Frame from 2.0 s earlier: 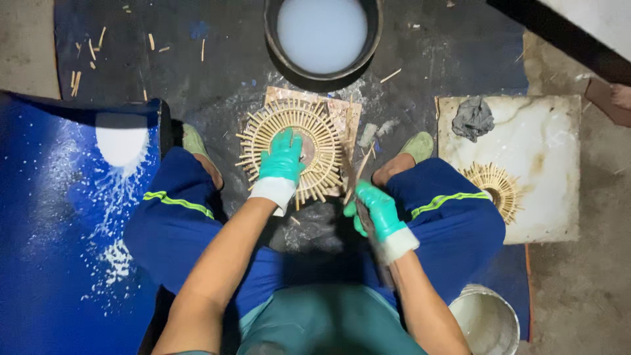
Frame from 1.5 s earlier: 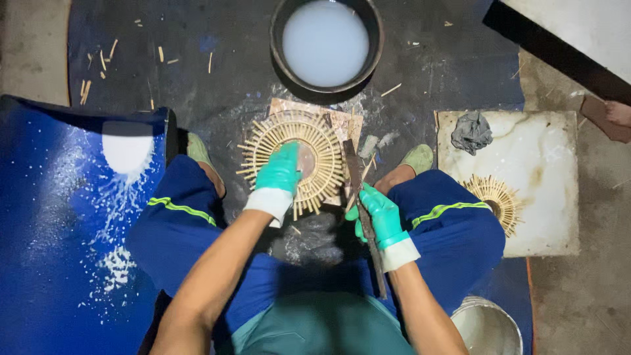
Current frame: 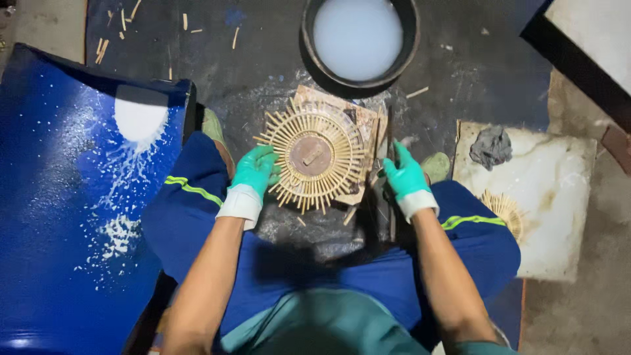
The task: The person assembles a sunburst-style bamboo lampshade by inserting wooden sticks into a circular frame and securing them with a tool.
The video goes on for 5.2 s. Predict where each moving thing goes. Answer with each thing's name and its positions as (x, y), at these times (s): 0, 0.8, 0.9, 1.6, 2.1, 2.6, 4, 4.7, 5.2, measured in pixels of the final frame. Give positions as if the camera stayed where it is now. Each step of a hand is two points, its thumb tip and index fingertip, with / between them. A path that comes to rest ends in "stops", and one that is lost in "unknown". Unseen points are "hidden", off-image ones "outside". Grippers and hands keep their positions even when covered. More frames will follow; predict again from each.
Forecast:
left hand: (271, 160)/(271, 148) (291, 146)/(284, 135) (295, 145)/(288, 139) (279, 143)/(274, 141) (291, 152)/(283, 126) (298, 161)/(290, 133) (325, 201)/(340, 180) (279, 170)/(274, 155) (282, 170)/(276, 161)
right hand: (384, 158)/(394, 136) (301, 134)/(319, 133) (299, 134)/(317, 132) (348, 99)/(359, 106) (319, 133)/(334, 150) (315, 132)/(331, 139) (410, 128)/(412, 137) (360, 148)/(361, 153) (348, 142)/(357, 149)

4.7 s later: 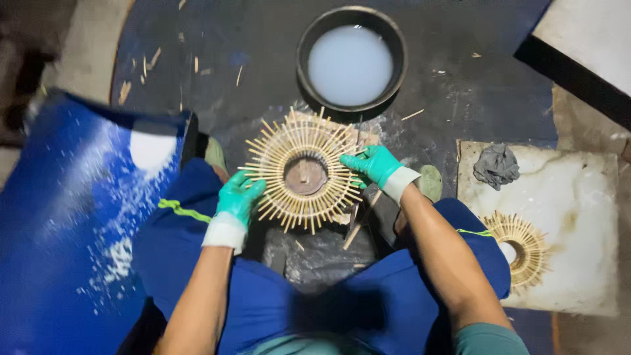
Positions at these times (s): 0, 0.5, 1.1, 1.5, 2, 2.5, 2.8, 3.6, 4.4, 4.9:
bamboo sunburst frame with brown center disc: (305, 172) (305, 173) (304, 175) (308, 172) (307, 172) (291, 170) (277, 165) (302, 169) (300, 162) (299, 164)
left hand: (263, 183)/(259, 170) (273, 187)/(268, 179) (313, 196)/(309, 154) (314, 196)/(319, 156) (310, 187)/(312, 165) (285, 181)/(286, 162) (232, 154)/(246, 150) (249, 172)/(250, 169) (304, 173)/(277, 136) (305, 165)/(277, 128)
right hand: (341, 160)/(345, 166) (333, 157)/(344, 164) (362, 147)/(381, 154) (383, 149)/(398, 146) (382, 144)/(395, 143) (372, 142)/(384, 132) (348, 148)/(340, 148) (351, 145)/(351, 148) (318, 137)/(334, 142) (320, 139)/(336, 147)

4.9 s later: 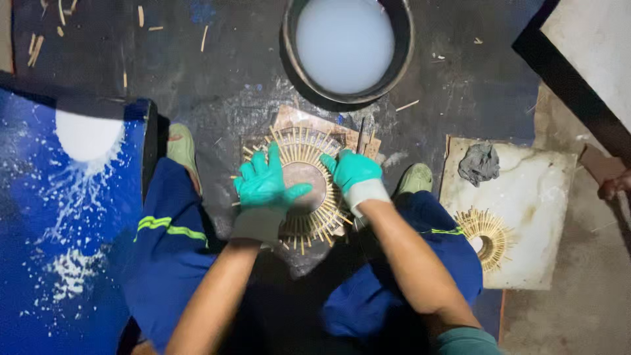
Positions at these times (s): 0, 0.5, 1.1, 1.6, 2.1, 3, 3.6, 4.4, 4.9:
left hand: (310, 192)/(273, 143) (296, 184)/(259, 151) (308, 174)/(274, 143) (310, 193)/(287, 145) (298, 193)/(272, 150) (305, 200)/(276, 147) (291, 180)/(266, 143) (290, 190)/(256, 142) (291, 189)/(251, 141)
right hand: (323, 154)/(339, 160) (345, 132)/(350, 142) (315, 144)/(332, 149) (324, 156)/(341, 162) (354, 134)/(358, 152) (324, 150)/(346, 156) (364, 136)/(370, 164) (336, 165)/(357, 177) (348, 166)/(368, 189)

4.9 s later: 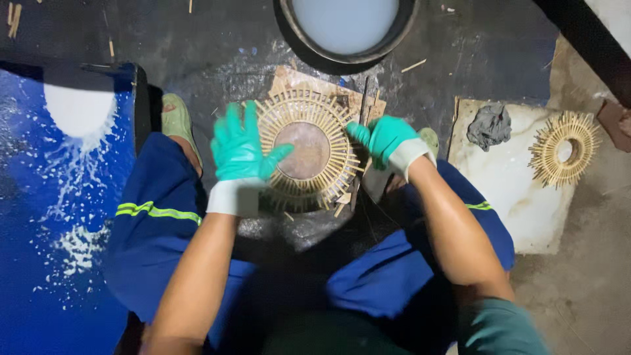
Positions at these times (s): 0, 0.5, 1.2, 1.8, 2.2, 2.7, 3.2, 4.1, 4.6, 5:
bamboo sunburst frame with brown center disc: (302, 150) (301, 151) (302, 146) (301, 151) (302, 143) (298, 143) (296, 149) (454, 187) (303, 162) (304, 158)
left hand: (292, 151)/(247, 100) (283, 162)/(250, 120) (244, 135)/(221, 119) (274, 145)/(222, 112) (281, 151)/(225, 113) (256, 136)/(229, 115) (240, 134)/(240, 136) (436, 194)/(459, 162) (300, 155)/(299, 145) (307, 157)/(305, 146)
right hand: (351, 125)/(373, 151) (344, 132)/(362, 142) (333, 146)/(354, 151) (328, 126)/(351, 133) (331, 112)/(352, 124) (335, 152)/(359, 158) (310, 146)/(332, 151) (439, 140)/(416, 135) (385, 143)/(387, 147) (351, 137)/(363, 140)

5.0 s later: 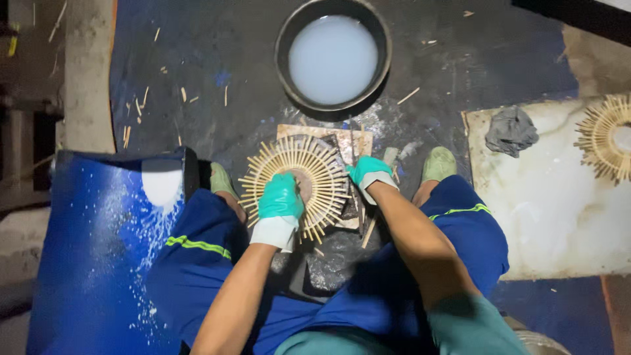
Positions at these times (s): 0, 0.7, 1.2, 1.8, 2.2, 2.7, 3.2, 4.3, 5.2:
long dark metal file: (357, 179) (366, 179) (401, 209) (368, 246) (368, 242) (372, 239) (374, 235) (360, 245) (371, 236)
left hand: (296, 188)/(293, 180) (308, 198)/(297, 170) (306, 195)/(296, 161) (306, 181)/(302, 167) (304, 192)/(303, 169) (304, 183)/(305, 168) (301, 185)/(306, 167) (301, 183)/(312, 172) (304, 194)/(314, 182)
right hand: (347, 169)/(363, 169) (365, 171)/(370, 178) (427, 170)/(394, 164) (372, 227)/(378, 202) (360, 223)/(357, 206) (369, 221)/(367, 203) (373, 218)/(375, 200) (355, 220)/(357, 201) (368, 220)/(362, 206)

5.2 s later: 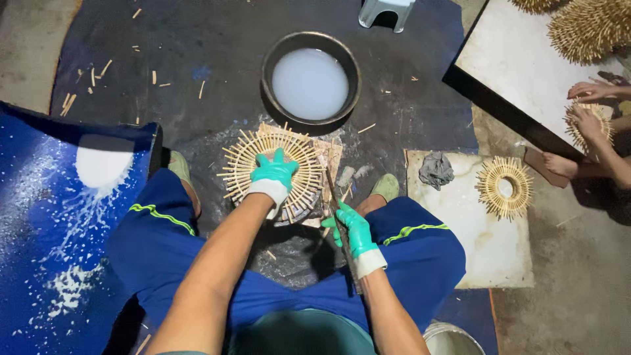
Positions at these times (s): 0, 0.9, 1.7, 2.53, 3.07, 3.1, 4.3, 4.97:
left hand: (287, 182)/(297, 173) (288, 176)/(292, 157) (293, 184)/(294, 161) (289, 186)/(292, 161) (291, 186)/(293, 161) (291, 186)/(294, 161) (291, 188)/(295, 164) (291, 181)/(293, 158)

